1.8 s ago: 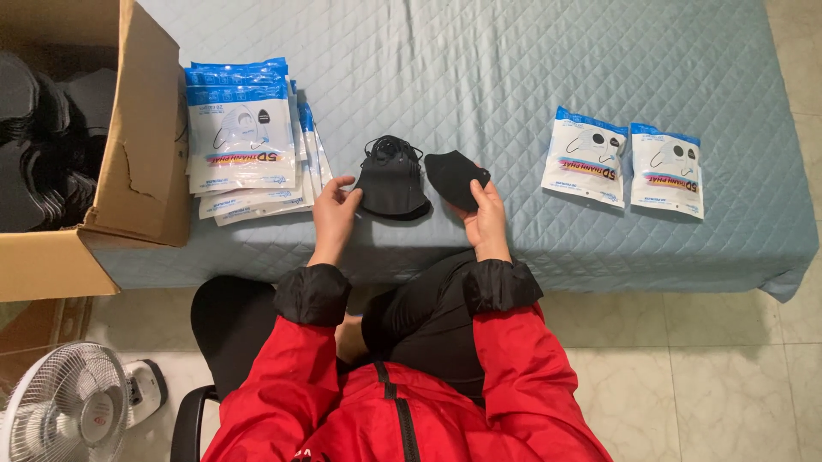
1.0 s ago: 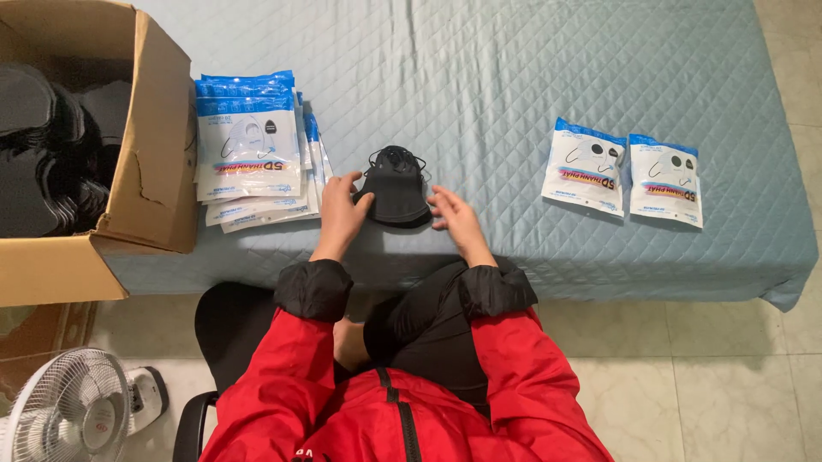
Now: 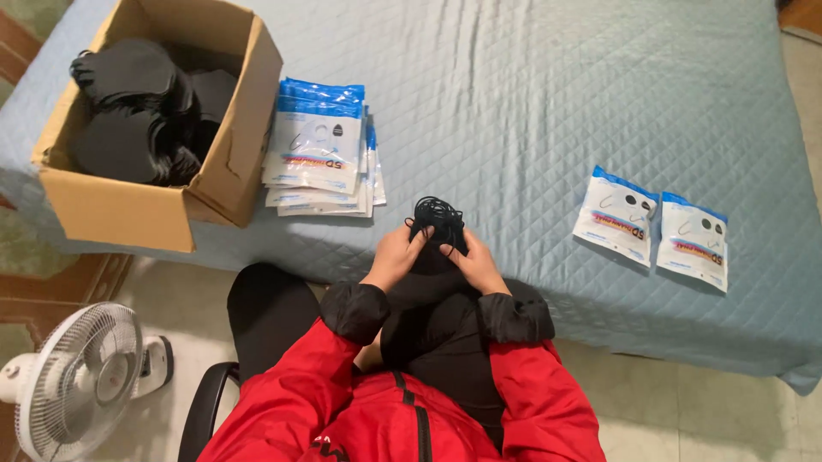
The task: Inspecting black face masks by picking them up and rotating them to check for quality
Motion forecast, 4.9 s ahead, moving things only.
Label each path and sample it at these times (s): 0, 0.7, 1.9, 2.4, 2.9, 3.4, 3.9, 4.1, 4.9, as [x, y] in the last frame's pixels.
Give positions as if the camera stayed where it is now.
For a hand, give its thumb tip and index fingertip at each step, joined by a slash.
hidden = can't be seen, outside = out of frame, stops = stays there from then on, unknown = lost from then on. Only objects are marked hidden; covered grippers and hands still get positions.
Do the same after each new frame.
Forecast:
stack of black face masks: [437, 231] [368, 345] [354, 340] [364, 331] [376, 329] [375, 346] [379, 343] [382, 347] [380, 339]
white and blue mask pouch: [316, 139] [316, 139] [301, 145] [405, 206] [403, 278] [432, 301] [419, 293] [419, 296] [398, 299]
left hand: [425, 230]/[420, 238] [387, 347]/[390, 294] [374, 331]/[375, 314] [375, 320]/[376, 302] [376, 317]/[373, 298] [373, 336]/[374, 307] [368, 321]/[368, 297] [372, 320]/[378, 302] [388, 330]/[387, 302]
right hand: [440, 244]/[444, 233] [372, 330]/[375, 328] [312, 188]/[313, 185] [409, 226]/[409, 226] [399, 300]/[398, 301] [408, 312]/[411, 321] [394, 322]/[393, 323] [393, 322]/[389, 312] [387, 330]/[385, 319]

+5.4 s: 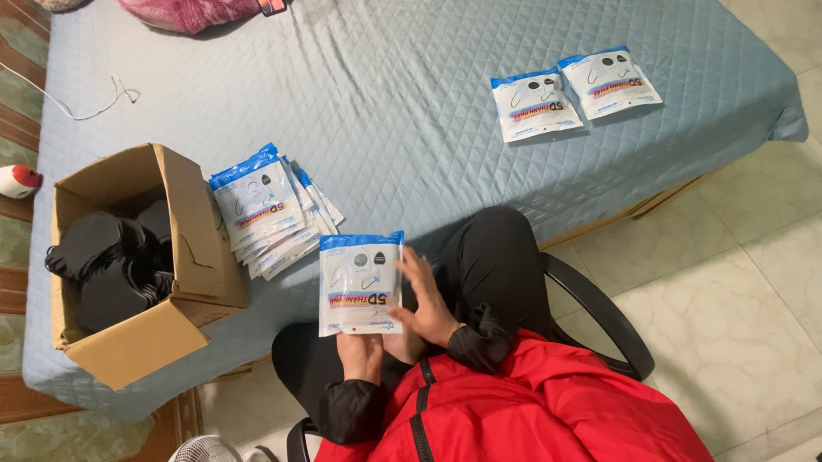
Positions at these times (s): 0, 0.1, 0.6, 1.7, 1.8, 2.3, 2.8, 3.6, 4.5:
white and blue mask pouch: [361, 284] [363, 276] [393, 251] [455, 120] [455, 120] [451, 117] stops
bundle of black face masks: [110, 299] [110, 299] [110, 299] [110, 299] [110, 299] [110, 299] [110, 299] [110, 299] [125, 287]
left hand: [376, 310]/[370, 290] [379, 307]/[373, 288] [386, 310]/[388, 293] [391, 300]/[397, 292] [391, 299]/[397, 292] [394, 300]/[399, 293] [397, 301]/[400, 290] [211, 285]/[209, 270] [158, 284]/[98, 291]
right hand: [387, 310]/[393, 264] [383, 292]/[395, 263] [406, 280]/[397, 266] [484, 133]/[500, 112] [489, 130]/[503, 109] [444, 159]/[435, 129] [426, 168]/[415, 130] [359, 216]/[364, 189] [360, 217]/[365, 191]

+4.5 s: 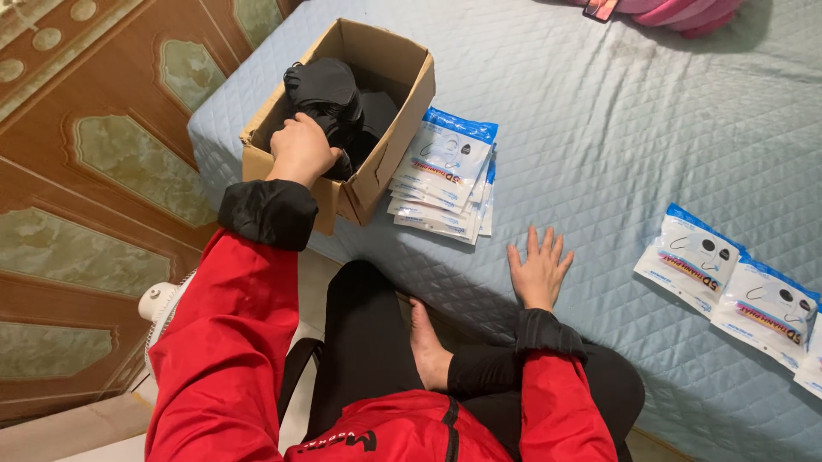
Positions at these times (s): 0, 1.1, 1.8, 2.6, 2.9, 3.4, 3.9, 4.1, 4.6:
bundle of black face masks: [316, 132] [301, 112] [473, 282] [513, 280] [507, 263] [550, 272] [590, 282] stops
left hand: [335, 151]/[297, 117] [276, 133]/[279, 117] [451, 278]/[459, 267] [508, 279]/[502, 271] [500, 264]/[492, 251] [548, 297]/[572, 275] [565, 307]/[572, 280] [558, 290]/[547, 255] [551, 288]/[547, 260]
right hand: [510, 247]/[532, 229] [510, 247]/[533, 228] [528, 288]/[508, 266] [532, 277]/[523, 268] [550, 277]/[550, 278] [583, 274]/[542, 275] [628, 283]/[587, 277] [619, 281]/[585, 275] [608, 285]/[589, 275]

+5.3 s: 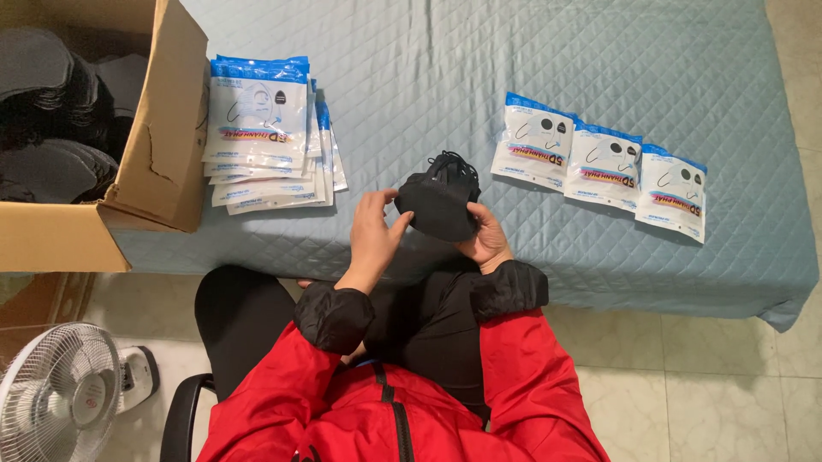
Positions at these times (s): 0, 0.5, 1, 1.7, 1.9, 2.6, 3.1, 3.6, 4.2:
bundle of black face masks: [441, 200] [443, 196] [481, 182] [467, 184] [461, 186] [457, 188] stops
black face mask: [433, 208] [431, 204] [430, 167] [404, 187] [404, 186] [414, 195] stops
left hand: [411, 216]/[397, 197] [408, 211]/[393, 189] [387, 186]/[381, 182] [373, 197]/[372, 184] stops
right hand: [466, 205]/[447, 192] [453, 214]/[447, 194] [478, 194]/[478, 183] [479, 196]/[475, 190] [474, 199]/[468, 190] [465, 203]/[460, 192] stops

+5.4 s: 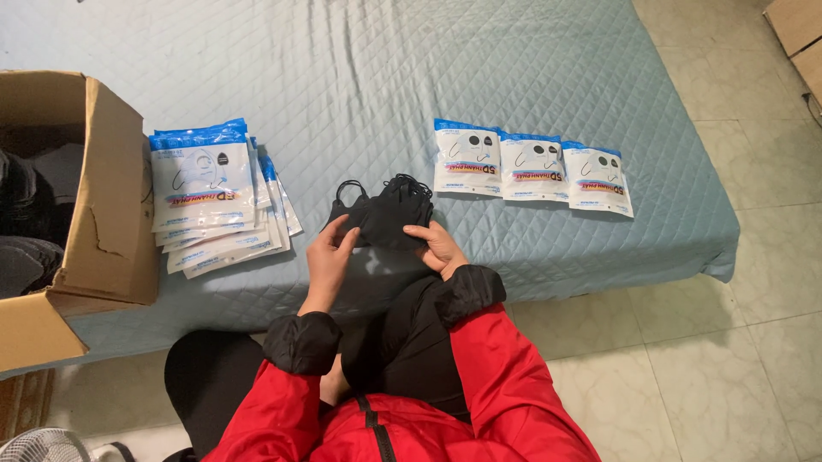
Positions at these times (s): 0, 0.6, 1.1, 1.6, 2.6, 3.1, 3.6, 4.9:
bundle of black face masks: [397, 216] [398, 215] [426, 200] [411, 207] [398, 222] [416, 203] [403, 211] [391, 221]
black face mask: hidden [372, 221] [333, 215] [328, 219] [327, 223] [327, 223] hidden hidden
black face mask: hidden hidden hidden hidden [361, 231] [324, 206] [324, 219] [314, 227]
left hand: [356, 232]/[346, 218] [350, 235]/[348, 229] [325, 229]/[320, 219] [328, 233]/[322, 222] [355, 236]/[353, 233] [324, 218]/[322, 213] [330, 230]/[326, 219] [360, 231]/[351, 213]
right hand: [402, 230]/[399, 214] [405, 228]/[402, 214] [427, 211]/[428, 199] [421, 217]/[414, 207] [402, 227]/[396, 216] [423, 208]/[415, 207] [423, 206]/[408, 210] [403, 225]/[395, 222]

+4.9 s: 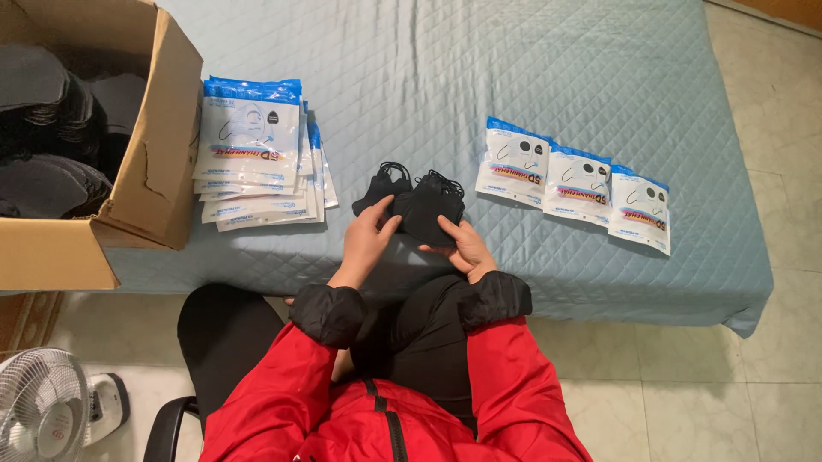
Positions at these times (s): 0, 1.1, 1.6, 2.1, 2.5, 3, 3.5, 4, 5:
bundle of black face masks: [429, 210] [455, 197] [450, 200] [445, 201] [443, 203] [434, 208] [429, 213] [456, 196] [432, 206]
black face mask: hidden [403, 189] [391, 201] [387, 201] [392, 198] [392, 198] [392, 198] [392, 198] hidden
black face mask: hidden hidden hidden hidden hidden hidden [416, 216] [390, 197] [386, 200]
left hand: [396, 214]/[391, 194] [362, 198]/[359, 197] [361, 208]/[361, 202] [356, 210]/[353, 204] [383, 211]/[375, 188] [394, 211]/[393, 201] [396, 215]/[393, 211] [365, 197]/[361, 194] [368, 205]/[370, 193]
right hand: [439, 217]/[431, 212] [466, 200]/[454, 200] [463, 203]/[451, 203] [460, 203]/[448, 205] [459, 204]/[445, 203] [446, 211]/[436, 210] [437, 217]/[428, 211] [466, 202]/[459, 199] [444, 212]/[433, 207]

